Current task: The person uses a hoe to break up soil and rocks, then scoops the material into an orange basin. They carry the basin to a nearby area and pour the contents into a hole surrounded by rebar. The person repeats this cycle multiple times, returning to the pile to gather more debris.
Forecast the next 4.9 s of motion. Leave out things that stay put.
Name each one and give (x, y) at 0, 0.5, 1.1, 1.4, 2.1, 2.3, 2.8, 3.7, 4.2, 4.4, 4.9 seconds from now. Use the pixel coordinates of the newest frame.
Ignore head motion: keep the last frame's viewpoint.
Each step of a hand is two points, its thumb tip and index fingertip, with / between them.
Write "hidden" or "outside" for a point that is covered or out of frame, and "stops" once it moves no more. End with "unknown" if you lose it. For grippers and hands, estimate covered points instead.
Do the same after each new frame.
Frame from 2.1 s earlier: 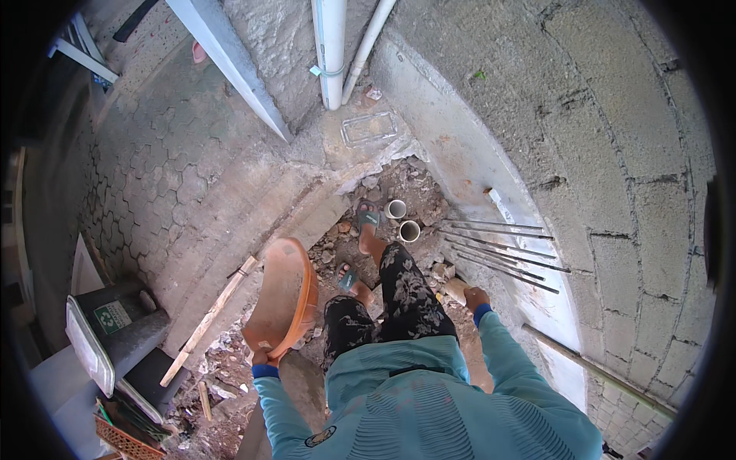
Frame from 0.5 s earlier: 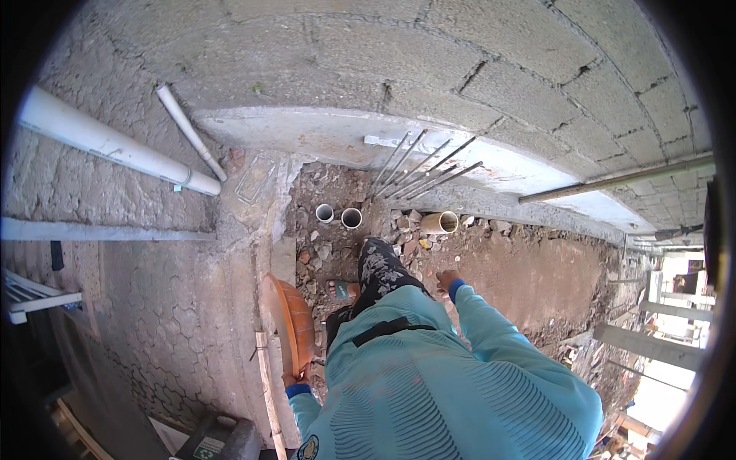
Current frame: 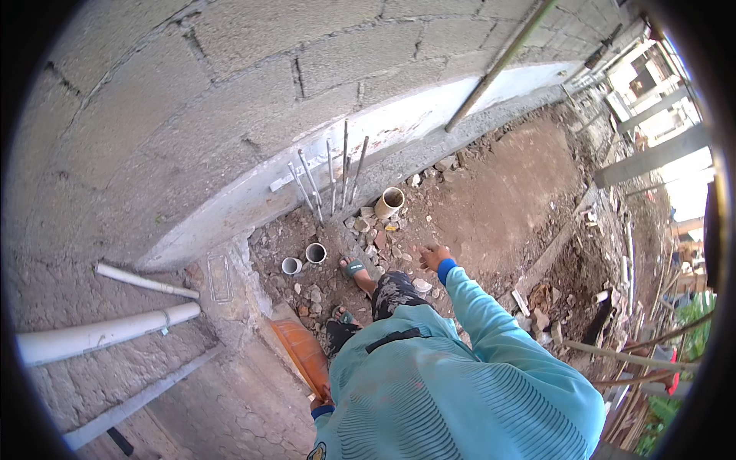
orange plastic basin: (301, 356) (311, 316) (405, 208) (457, 193) (534, 167) (560, 177) (569, 215) (565, 192) (562, 181) stops
left hand: (315, 389)/(318, 382) (307, 351)/(310, 345) (414, 240)/(414, 238) (460, 197)/(458, 200) (539, 145)/(537, 145) (569, 150)/(565, 149) (576, 136)/(572, 138) (585, 104)/(581, 107) (586, 94)/(584, 96) (589, 94)/(587, 96) (599, 110)/(596, 115)
right hand: (419, 251)/(420, 251) (454, 352)/(455, 354) (544, 285)/(539, 286) (511, 303)/(504, 305) (583, 208)/(573, 212) (596, 189)/(587, 192) (586, 207)/(583, 208) (600, 153)/(597, 153) (601, 127)/(598, 127) (601, 124)/(597, 125) (595, 118)/(592, 120)

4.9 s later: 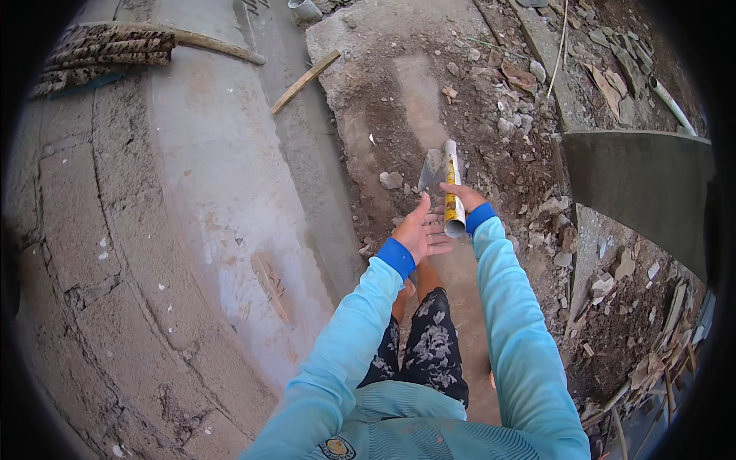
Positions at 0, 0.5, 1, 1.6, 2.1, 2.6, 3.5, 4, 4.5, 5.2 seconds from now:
hoe with white and yellow handle: (453, 191) (455, 249) (502, 272) (395, 244) (346, 236) (422, 209) (345, 220) (301, 185) (343, 183) (426, 187)
left hand: (423, 200)/(441, 221) (409, 323)/(406, 302) (485, 247)/(487, 244) (338, 232)/(344, 226) (279, 230)/(289, 220) (375, 186)/(379, 180) (281, 212)/(292, 204) (251, 164)/(258, 160) (281, 170)/(292, 163) (373, 151)/(385, 146)
right hand: (443, 184)/(442, 191) (445, 247)/(448, 246) (513, 272)/(510, 274) (401, 237)/(399, 242) (350, 232)/(347, 237) (438, 208)/(436, 213) (357, 213)/(356, 220) (317, 182)/(316, 187) (360, 179)/(358, 186) (435, 182)/(433, 185)

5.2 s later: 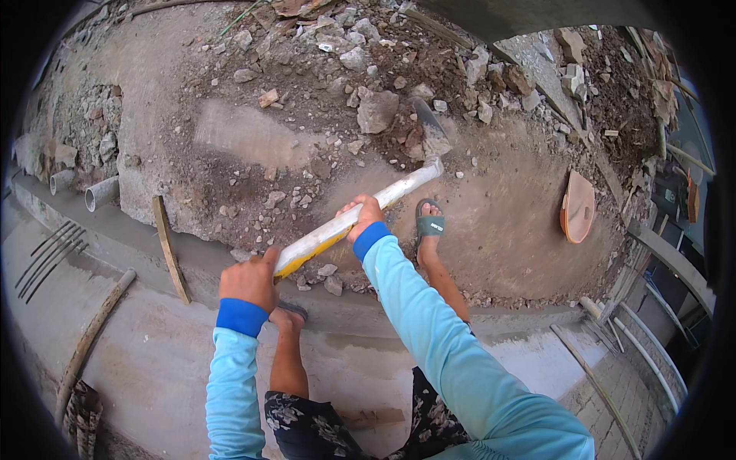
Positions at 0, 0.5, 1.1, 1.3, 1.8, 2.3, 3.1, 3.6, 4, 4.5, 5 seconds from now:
hoe with white and yellow handle: (354, 219) (474, 206) (336, 198) (296, 218) (209, 303) (337, 261) (244, 351) (219, 348) (223, 354) (228, 355) (235, 346)
large tan rock: (376, 110) (296, 134) (296, 134) (296, 134) (214, 233) (218, 257) (218, 257) (213, 254) (215, 251) (209, 253) (196, 262)
left hand: (270, 281)/(272, 260) (398, 250)/(404, 226) (250, 251)/(255, 230) (234, 296)/(228, 276) (206, 389)/(192, 372) (284, 336)/(279, 320) (252, 398)/(247, 389) (233, 395)/(226, 384) (234, 398)/(226, 383) (238, 397)/(232, 382) (249, 394)/(242, 381)
right hand: (355, 197)/(356, 202) (465, 192)/(464, 197) (349, 173)/(351, 177) (306, 188)/(310, 191) (213, 286)/(218, 287) (352, 224)/(357, 229) (263, 287)/(252, 255) (222, 256)/(213, 250) (230, 255)/(224, 247) (225, 261)/(212, 256) (203, 257)/(200, 249)

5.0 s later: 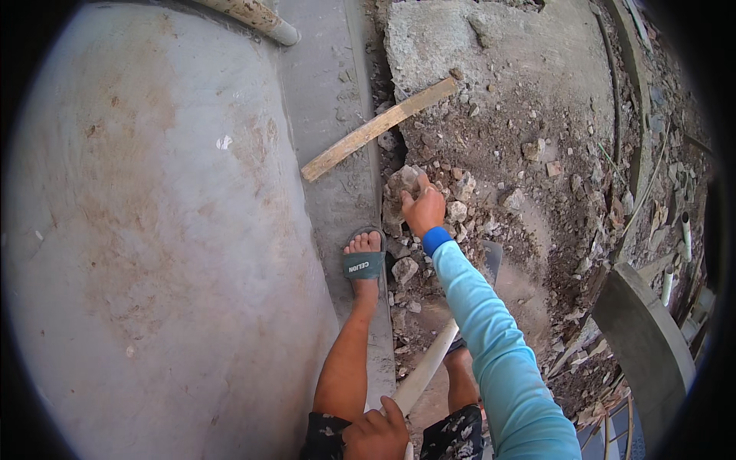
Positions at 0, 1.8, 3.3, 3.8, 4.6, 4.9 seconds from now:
hoe with white and yellow handle: (428, 366) (559, 325) (474, 336) (416, 299) (428, 341) (407, 339)
narrow wooden plank: (378, 125) (378, 125) (378, 125) (378, 125) (388, 119) (331, 128)
large tan rock: (405, 186) hidden (445, 190) stops
left hand: (380, 419)/(380, 398) (561, 320)/(572, 307) (374, 380)/(397, 353) (340, 369)/(363, 322) (328, 175)/(321, 169) (330, 220)/(310, 215)
right hand: (409, 190)/(419, 183) (556, 316)/(553, 318) (490, 308)/(487, 314) (427, 267)/(422, 276) (451, 285)/(451, 294) (446, 281)/(444, 288)

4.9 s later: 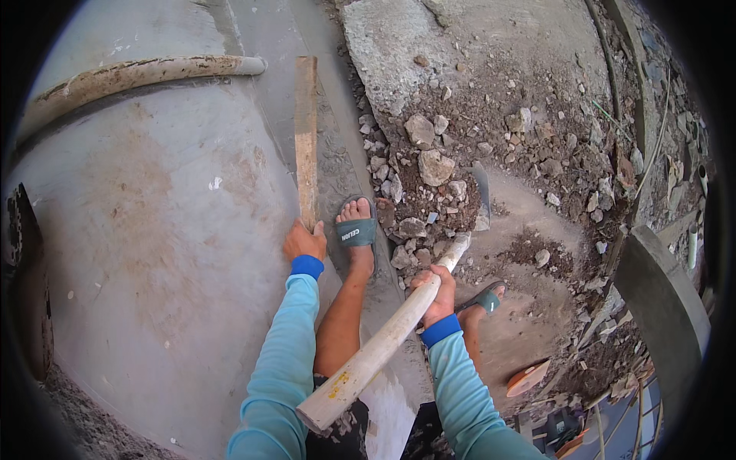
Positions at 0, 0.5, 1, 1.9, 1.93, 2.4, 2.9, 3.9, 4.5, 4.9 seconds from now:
hoe with white and yellow handle: (403, 322) (324, 250) (450, 241) (344, 211) (325, 199) (383, 200) (367, 186) (358, 228) (477, 141) (450, 239)
large tan rock: (436, 167) (436, 167) (436, 167) (436, 167) (436, 167) (436, 167) (365, 121) hidden hidden hidden
small pale rock: (420, 130) (420, 130) (420, 130) (420, 130) (420, 130) (391, 92) hidden hidden hidden hidden
left hand: (321, 224)/(304, 223) (172, 326)/(195, 259) (413, 232)/(396, 216) (248, 285)/(218, 272) (267, 297)/(233, 285) (389, 364)/(346, 363) (382, 350)/(346, 348) (285, 321)/(251, 304) (405, 250)/(389, 190) (391, 361)/(378, 342)
right hand: (433, 265)/(433, 271) (370, 220)/(368, 227) (495, 228)/(492, 235) (414, 163)/(454, 154) (409, 151)/(443, 134) (377, 94)/(380, 70) (348, 126)/(344, 79) (416, 154)/(403, 165) (514, 75)/(513, 82) (451, 190)/(452, 192)

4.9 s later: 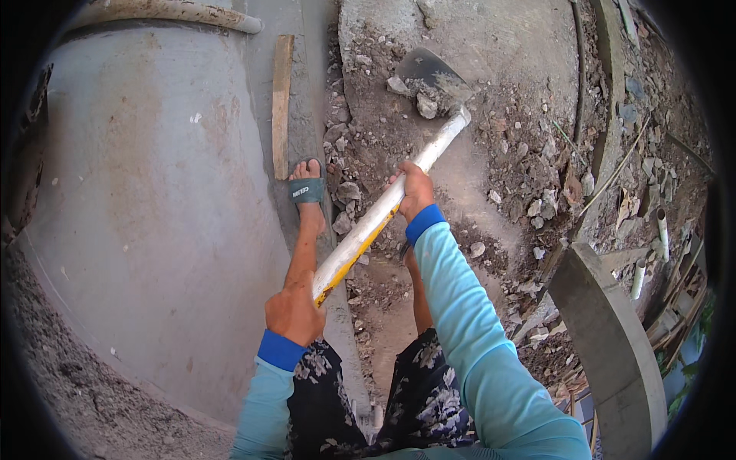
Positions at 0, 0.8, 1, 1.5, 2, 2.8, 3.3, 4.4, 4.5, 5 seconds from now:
hoe with white and yellow handle: (389, 204) (415, 264) (376, 309) (405, 344) (389, 341) (469, 312) (381, 356) (458, 331) (438, 343) (367, 384)
left hand: (321, 304)/(312, 283) (376, 343)/(366, 329) (345, 380)/(337, 373) (382, 406)/(371, 398) (360, 390)/(356, 386) (425, 346)/(424, 339) (343, 402)/(342, 395) (419, 366)/(421, 359) (401, 383)/(403, 375) (342, 429)/(338, 423)
right hand: (399, 165)/(400, 168) (426, 218)/(427, 219) (382, 264)/(384, 265) (408, 308)/(408, 309) (398, 301)/(400, 302) (493, 277)/(494, 275) (386, 328)/(386, 326) (476, 300)/(477, 298) (453, 312)/(454, 310) (367, 365)/(370, 362)

